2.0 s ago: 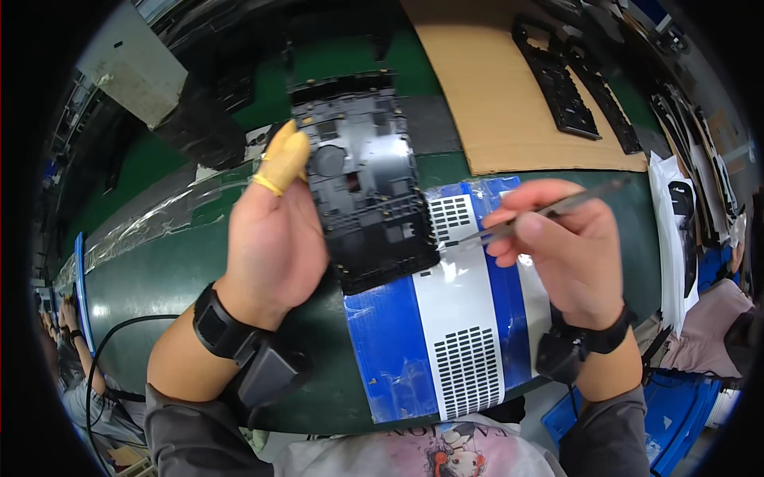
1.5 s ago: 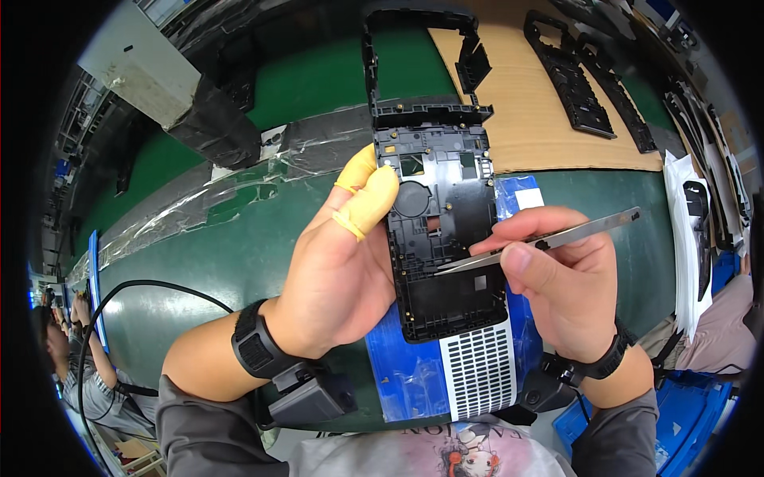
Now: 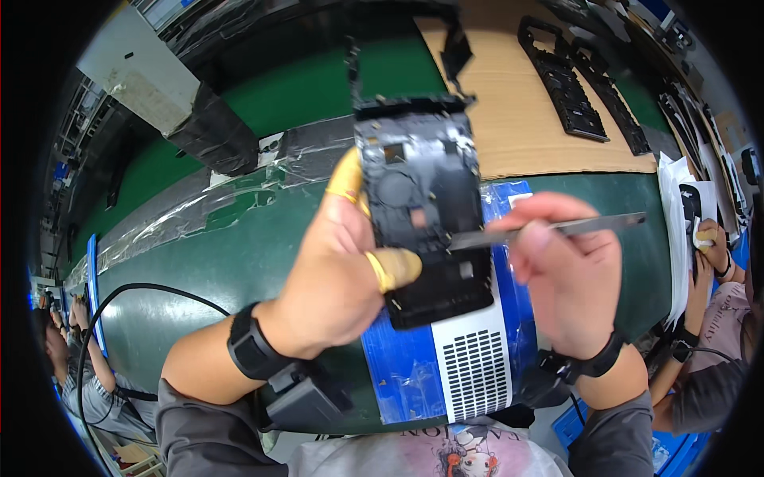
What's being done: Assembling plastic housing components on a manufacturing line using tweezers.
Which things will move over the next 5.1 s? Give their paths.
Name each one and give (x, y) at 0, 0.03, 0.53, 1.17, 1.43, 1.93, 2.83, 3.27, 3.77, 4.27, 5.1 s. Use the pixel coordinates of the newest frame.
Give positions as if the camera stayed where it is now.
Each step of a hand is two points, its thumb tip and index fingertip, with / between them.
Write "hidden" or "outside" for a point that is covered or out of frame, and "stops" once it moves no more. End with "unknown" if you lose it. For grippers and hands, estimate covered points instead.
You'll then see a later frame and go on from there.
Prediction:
metal tweezers: (547, 230) (575, 217) (532, 208) (555, 242) (540, 250) (533, 248) (590, 198) (612, 190) (609, 188) (525, 187) (547, 199)
black plastic housing: (423, 197) (410, 185) (366, 172) (429, 232) (453, 244) (446, 245) (464, 175) (448, 7) (425, 13) stops
black plastic housing: (566, 86) (566, 86) (566, 86) (566, 86) (566, 86) (566, 86) (566, 86) (566, 86) (614, 88) (387, 162) (367, 168)
left hand: (415, 269)/(404, 145) (408, 256)/(394, 134) (297, 141)/(328, 114) (388, 199)/(415, 169) (413, 216)/(438, 188) (412, 221)/(439, 187) (398, 178)/(404, 124) (439, 38)/(426, 22) (511, 53)/(505, 50) (301, 151)/(320, 102) (330, 149)/(350, 115)
right hand: (533, 231)/(518, 204) (547, 218)/(530, 192) (504, 213)/(498, 206) (542, 233)/(530, 220) (511, 255)/(501, 231) (502, 254)/(491, 230) (579, 188)/(557, 165) (601, 175)/(575, 160) (586, 183)/(572, 171) (482, 206)/(485, 199) (508, 206)/(507, 197)

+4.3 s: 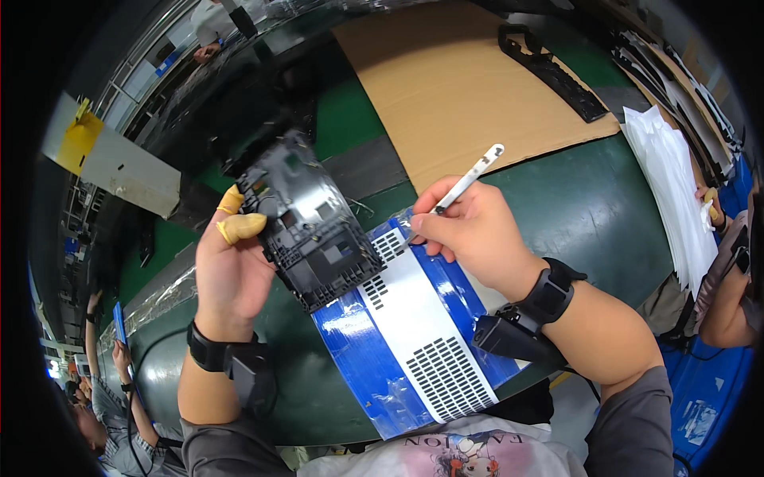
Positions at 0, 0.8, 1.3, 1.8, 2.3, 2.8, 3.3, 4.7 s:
metal tweezers: (454, 194) (470, 200) (445, 245) (443, 247) (445, 249) (450, 208) (453, 207) (444, 240)
black plastic housing: (304, 215) (289, 224) (332, 245) (332, 248) (333, 247) (245, 201) (280, 213) (353, 261)
left hand: (253, 219)/(259, 176) (270, 213)/(283, 181) (316, 238)/(336, 194) (316, 241)/(335, 196) (368, 296)/(328, 201) (199, 211)/(210, 168) (225, 196)/(268, 170) (331, 254)/(345, 204)
right hand: (415, 224)/(419, 216) (436, 217)/(435, 210) (415, 265)/(414, 244) (411, 270)/(410, 245) (410, 271)/(409, 247) (418, 227)/(417, 212) (429, 221)/(426, 205) (413, 255)/(409, 229)

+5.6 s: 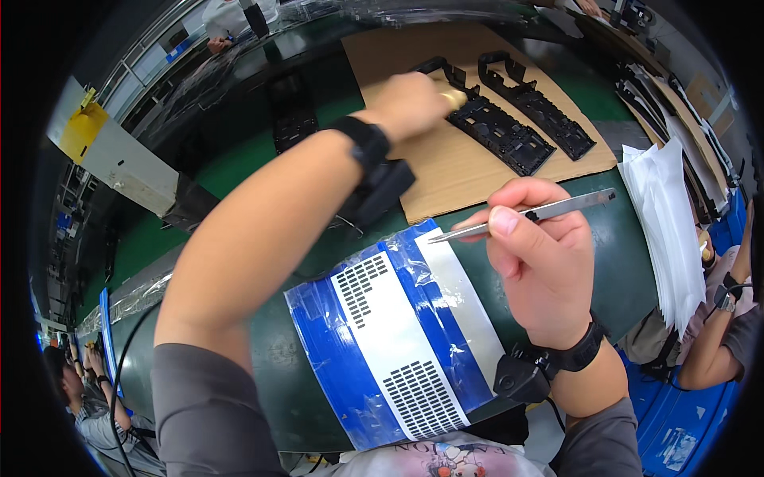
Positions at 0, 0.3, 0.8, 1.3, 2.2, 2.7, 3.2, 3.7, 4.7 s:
metal tweezers: (525, 216) (505, 225) (482, 210) (424, 243) (409, 273) (432, 264) (412, 300) (409, 301) (404, 269)
black plastic housing: (489, 123) (443, 116) (416, 131) (293, 100) (265, 284) (256, 289) (289, 297) (282, 305) (227, 261)
left hand: (456, 102)/(425, 109) (421, 92)/(413, 105) (407, 124)/(375, 142) (281, 65)/(295, 66) (239, 261)/(259, 242) (242, 269)/(254, 240) (295, 288)/(309, 239) (296, 292)/(309, 242) (216, 274)/(224, 211)
right hand: (491, 221)/(487, 203) (472, 234)/(464, 212) (449, 218)/(448, 205) (394, 268)/(394, 262) (384, 292)/(382, 282) (401, 286)/(400, 268) (384, 318)/(386, 289) (381, 318)/(382, 289) (378, 289)/(376, 273)

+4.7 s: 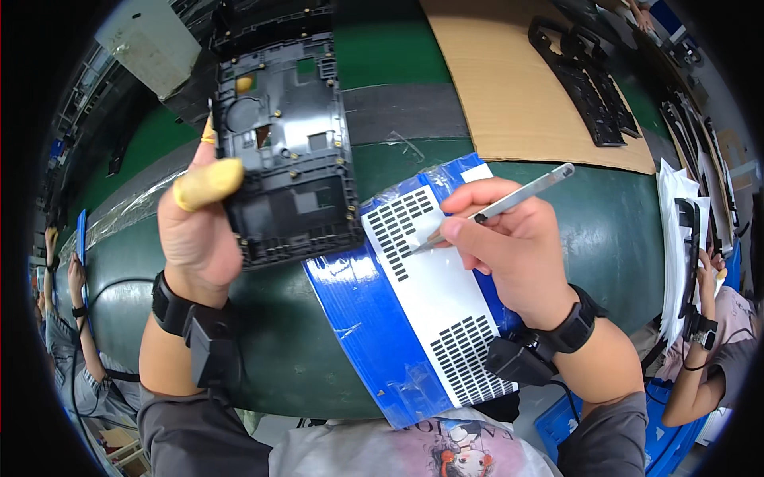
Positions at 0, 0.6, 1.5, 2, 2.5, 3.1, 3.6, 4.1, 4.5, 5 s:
metal tweezers: (492, 211) (497, 208) (519, 246) (519, 243) (588, 198) (656, 205) (630, 185) (515, 196) (537, 219) (542, 188)
black plastic housing: (286, 137) (315, 162) (393, 243) (396, 243) (407, 226) (310, 17) stops
black plastic housing: (581, 87) (581, 87) (581, 87) (581, 87) (581, 87) (581, 87) (502, 20) (259, 257) (313, 259) (302, 186)
left hand: (239, 170)/(263, 93) (242, 120)/(290, 101) (366, 211)/(391, 166) (372, 214)/(390, 164) (395, 249)/(388, 157) (557, 77)/(530, 50) outside (224, 219)/(249, 192) (287, 229)/(304, 216) (258, 139)/(281, 131)
right hand: (456, 228)/(454, 208) (462, 223)/(459, 206) (472, 264)/(472, 229) (471, 260)/(472, 225) (567, 185)/(558, 168) (636, 191)/(630, 167) (604, 174)/(598, 159) (476, 211)/(474, 205) (499, 219)/(498, 212) (503, 187)/(501, 180)

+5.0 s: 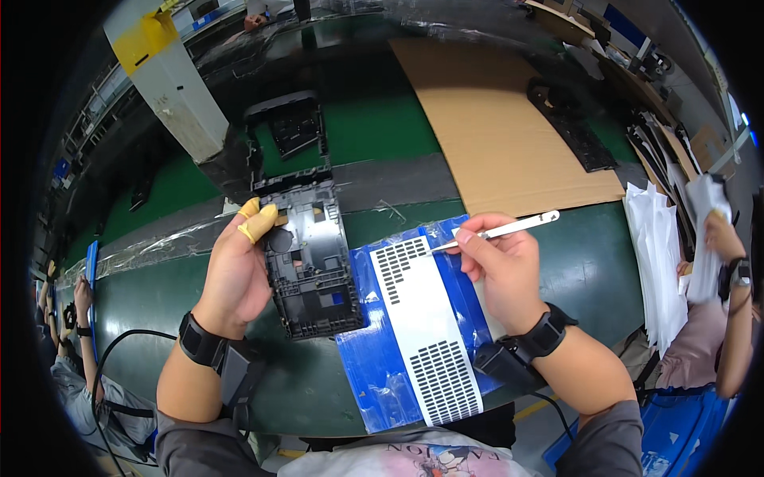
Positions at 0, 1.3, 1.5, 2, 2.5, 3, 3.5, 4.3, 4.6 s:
metal tweezers: (495, 233) (457, 272) (455, 275) (451, 277) (467, 250) (463, 243) (475, 265) (456, 271) (458, 271)
black plastic housing: (308, 244) (360, 247) (358, 248) (349, 249) (347, 243) (295, 203) (347, 245) (361, 254) (361, 254)
left hand: (274, 207)/(290, 201) (359, 266)/(356, 210) (358, 267)/(357, 211) (354, 266)/(357, 212) (368, 305)/(340, 208) (249, 214)/(260, 173) (336, 247)/(357, 220) (356, 268)/(369, 230) (357, 270)/(369, 231)
right hand: (463, 236)/(461, 231) (426, 284)/(428, 264) (425, 289)/(425, 270) (421, 292)/(420, 271) (447, 255)/(446, 242) (430, 256)/(430, 242) (449, 272)/(449, 251) (424, 278)/(427, 261) (425, 284)/(424, 262)

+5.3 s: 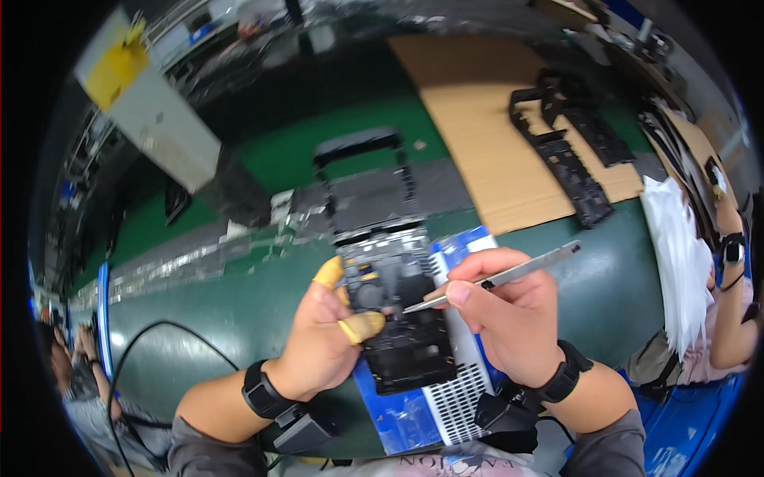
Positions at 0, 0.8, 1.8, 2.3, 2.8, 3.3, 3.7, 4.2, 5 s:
metal tweezers: (493, 280) (543, 270) (519, 272) (477, 258) (478, 262) (489, 309) (483, 315) (482, 316) (479, 262)
black plastic housing: (392, 292) (263, 145) (263, 145) (263, 145) (263, 145) (263, 145) (263, 145) hidden hidden
black plastic housing: (563, 161) (564, 169) (476, 136) (306, 245) (296, 243) (378, 281) (380, 288) (379, 287) (319, 241)
left hand: (383, 316)/(371, 251) (544, 160)/(513, 169) (464, 182)/(438, 102) (277, 264)/(295, 216) (284, 229)/(299, 206) (358, 264)/(385, 236) (356, 271)/(386, 246) (360, 286)/(383, 248) (268, 221)/(307, 194)
right hand: (455, 293)/(453, 275) (508, 287)/(502, 272) (489, 297)/(482, 290) (444, 274)/(441, 268) (449, 274)/(447, 265) (457, 321)/(459, 302) (452, 330)/(448, 310) (444, 332)/(441, 316) (447, 276)/(445, 266)

